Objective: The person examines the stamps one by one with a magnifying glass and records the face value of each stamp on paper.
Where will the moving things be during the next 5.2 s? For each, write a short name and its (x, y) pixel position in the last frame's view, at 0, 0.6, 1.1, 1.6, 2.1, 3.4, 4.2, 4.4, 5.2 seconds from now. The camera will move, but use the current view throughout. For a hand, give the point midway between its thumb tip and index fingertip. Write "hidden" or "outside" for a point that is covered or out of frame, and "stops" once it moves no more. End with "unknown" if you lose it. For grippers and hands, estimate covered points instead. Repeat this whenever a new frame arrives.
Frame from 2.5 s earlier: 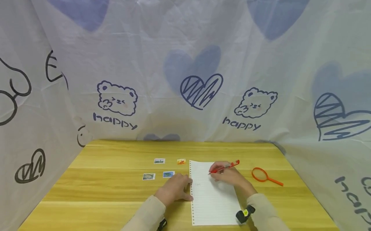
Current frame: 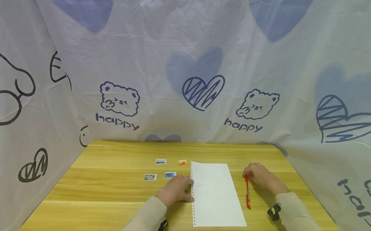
left hand: (192, 188) (192, 188) (192, 188) (191, 184) (166, 171) (149, 174) stops
right hand: (242, 173) (238, 169) (232, 167) (233, 167) (245, 167) (264, 173) (266, 174) stops

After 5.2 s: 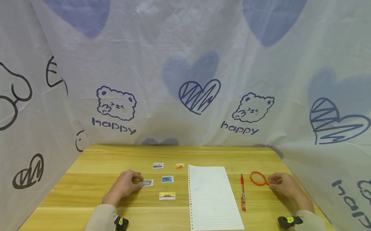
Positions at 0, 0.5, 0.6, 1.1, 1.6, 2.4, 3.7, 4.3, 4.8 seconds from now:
orange magnifying glass: (264, 182) (264, 181) (264, 181) (264, 181) (255, 176) (219, 167) (185, 172) (177, 173) (167, 175)
right hand: (264, 179) (263, 180) (263, 180) (264, 180) (254, 176) (221, 165) (190, 169) (182, 171) (173, 172)

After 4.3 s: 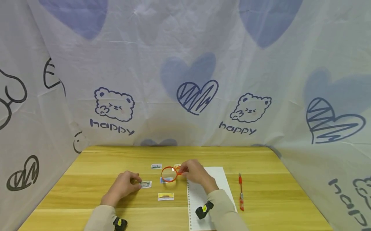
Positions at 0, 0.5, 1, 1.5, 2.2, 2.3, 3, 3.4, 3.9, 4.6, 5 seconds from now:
orange magnifying glass: (175, 174) (165, 176) (159, 178) (156, 180) (156, 181) (156, 181) (156, 181) (156, 180) (166, 178) (194, 170) (209, 169)
right hand: (181, 171) (171, 172) (165, 174) (163, 176) (163, 177) (162, 177) (162, 178) (163, 177) (173, 174) (198, 168) (212, 168)

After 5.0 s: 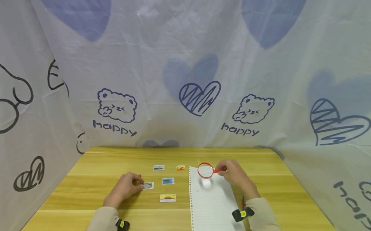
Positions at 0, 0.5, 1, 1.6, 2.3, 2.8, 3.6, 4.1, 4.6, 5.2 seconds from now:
orange magnifying glass: (212, 171) (223, 171) (233, 174) (244, 175) (260, 177) (265, 179) (265, 184) (267, 185) (267, 184) (272, 186)
left hand: (145, 182) (145, 182) (145, 182) (145, 182) (145, 182) (145, 182) (145, 182) (145, 182) (145, 182) (156, 175)
right hand: (215, 169) (225, 170) (234, 172) (246, 173) (261, 176) (266, 178) (267, 182) (267, 183) (267, 183) (257, 175)

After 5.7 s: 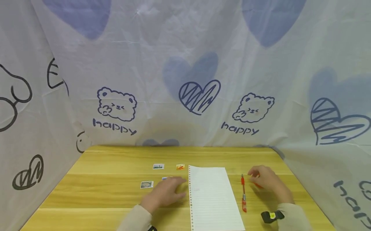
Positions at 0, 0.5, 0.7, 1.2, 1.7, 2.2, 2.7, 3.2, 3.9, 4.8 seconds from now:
red pen: (243, 194) (243, 194) (243, 194) (244, 194) (240, 192) (239, 192) (240, 193) (238, 175) (239, 164) (232, 169)
left hand: (185, 184) (191, 191) stops
right hand: (245, 174) (243, 177) (241, 178) (239, 180) (237, 181) (237, 181) (237, 181) (233, 173) (231, 170) (221, 172)

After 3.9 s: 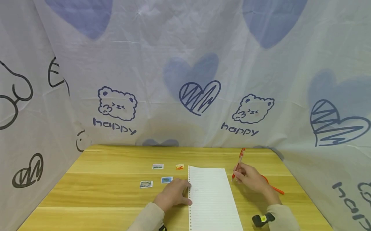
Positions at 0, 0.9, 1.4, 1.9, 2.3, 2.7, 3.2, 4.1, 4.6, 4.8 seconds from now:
red pen: (238, 164) (232, 169) (227, 169) (226, 171) (224, 173) (221, 179) (217, 178) (214, 176) stops
right hand: (230, 170) (221, 173) (215, 173) (213, 176) (209, 177) (206, 183) (201, 184) stops

